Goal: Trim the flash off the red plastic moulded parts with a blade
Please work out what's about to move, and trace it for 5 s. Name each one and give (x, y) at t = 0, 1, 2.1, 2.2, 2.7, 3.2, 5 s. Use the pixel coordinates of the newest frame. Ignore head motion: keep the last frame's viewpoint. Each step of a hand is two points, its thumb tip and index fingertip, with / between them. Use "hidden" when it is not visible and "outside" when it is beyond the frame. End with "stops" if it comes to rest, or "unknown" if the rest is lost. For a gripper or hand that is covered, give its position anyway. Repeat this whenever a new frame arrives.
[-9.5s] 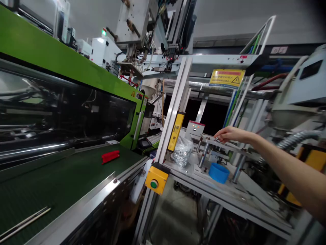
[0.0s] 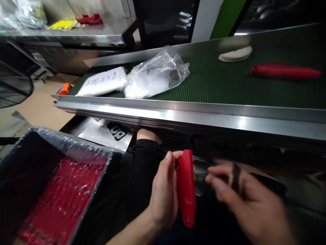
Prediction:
red plastic moulded part: (187, 188) (203, 166) (183, 178) (181, 183) (179, 189) (180, 190) (171, 161)
blade with wooden stick handle: hidden (229, 183) (219, 181) (215, 164) (197, 153) (195, 155) hidden
left hand: (170, 151)/(188, 156) (180, 158)/(180, 159) (177, 158)/(177, 148) (178, 160)/(181, 151) (173, 164)/(181, 156) (174, 167)/(183, 158) (166, 141)/(172, 135)

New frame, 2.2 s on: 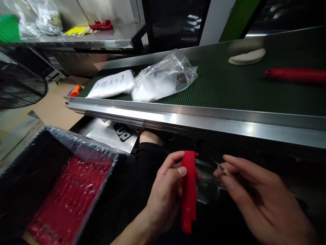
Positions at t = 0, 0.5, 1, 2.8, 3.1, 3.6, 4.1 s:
red plastic moulded part: (189, 191) (188, 198) (189, 199) (179, 168) (184, 185) (196, 198) (193, 190)
blade with wooden stick handle: (227, 174) (207, 161) (205, 163) hidden (222, 188) (225, 164) (221, 165)
left hand: (186, 167)/(189, 157) (181, 171)/(190, 163) (182, 174)/(192, 165) (174, 147)/(180, 140) (180, 158)/(187, 151) (218, 210)/(203, 170) (216, 199)/(200, 173)
right hand: (224, 186)/(221, 162) (226, 175)/(206, 159) (227, 176)/(206, 161) unknown

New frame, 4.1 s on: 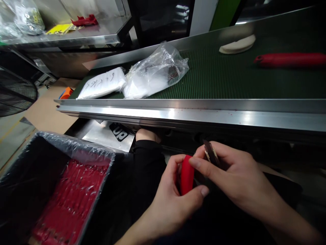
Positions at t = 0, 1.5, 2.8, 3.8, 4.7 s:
red plastic moulded part: (187, 182) (185, 187) (179, 188) (178, 192) (175, 197)
blade with wooden stick handle: (212, 156) (214, 153) (209, 152) (216, 150) (210, 149)
left hand: (210, 189)/(194, 166) (201, 182)/(187, 155) (199, 176)/(186, 156) (197, 181)/(189, 162) (185, 185)/(194, 166)
right hand: (191, 159)/(195, 167) (206, 157)/(199, 143) (230, 170)/(211, 156) (231, 166)/(216, 150) (223, 164)/(212, 151)

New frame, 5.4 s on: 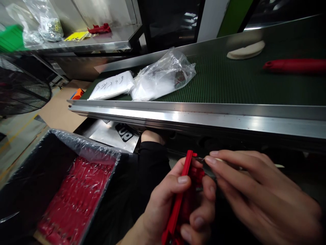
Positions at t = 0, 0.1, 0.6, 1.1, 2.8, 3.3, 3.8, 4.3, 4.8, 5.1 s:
red plastic moulded part: (181, 197) (181, 197) (184, 199) (183, 198) (238, 69) (221, 86) stops
red plastic moulded part: (297, 66) (297, 66) (297, 66) (297, 66) (297, 66) (319, 62) (218, 142) (193, 192) (186, 200) (186, 201)
blade with wooden stick handle: (224, 162) (225, 161) (227, 161) (227, 161) hidden hidden hidden (223, 159) (196, 164) (195, 165)
left hand: (188, 174)/(200, 169) (187, 175)/(199, 170) (184, 170)/(204, 173) (182, 169)/(207, 198) (238, 78)/(254, 56) (303, 64)/outside (255, 122)/(239, 97) (195, 176)/(196, 166) (179, 175)/(190, 166) (180, 175)/(191, 168)

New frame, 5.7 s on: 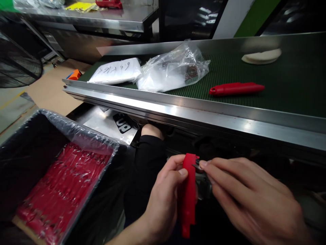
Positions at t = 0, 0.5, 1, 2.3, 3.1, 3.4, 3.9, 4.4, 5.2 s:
red plastic moulded part: (189, 194) (182, 175) (180, 163) (202, 194) (200, 189) (200, 191) (201, 194) (200, 193) (192, 178)
blade with wooden stick handle: (201, 168) (195, 183) (198, 193) (236, 159) (218, 161) (217, 160) (226, 156) (219, 160) (223, 203)
left hand: (186, 168)/(194, 163) (183, 152)/(188, 146) (180, 141)/(184, 135) (227, 190)/(209, 171) (215, 185)/(207, 162) (216, 188)/(208, 166) (215, 191)/(210, 170) (216, 190)/(210, 167) (189, 150)/(198, 152)
right hand: (216, 179)/(202, 168) (212, 194)/(196, 184) (222, 205)/(201, 196) (214, 158)/(209, 160) (234, 177)/(217, 158) (234, 176)/(217, 158) (238, 171)/(224, 152) (235, 177)/(220, 158) (229, 208)/(205, 202)

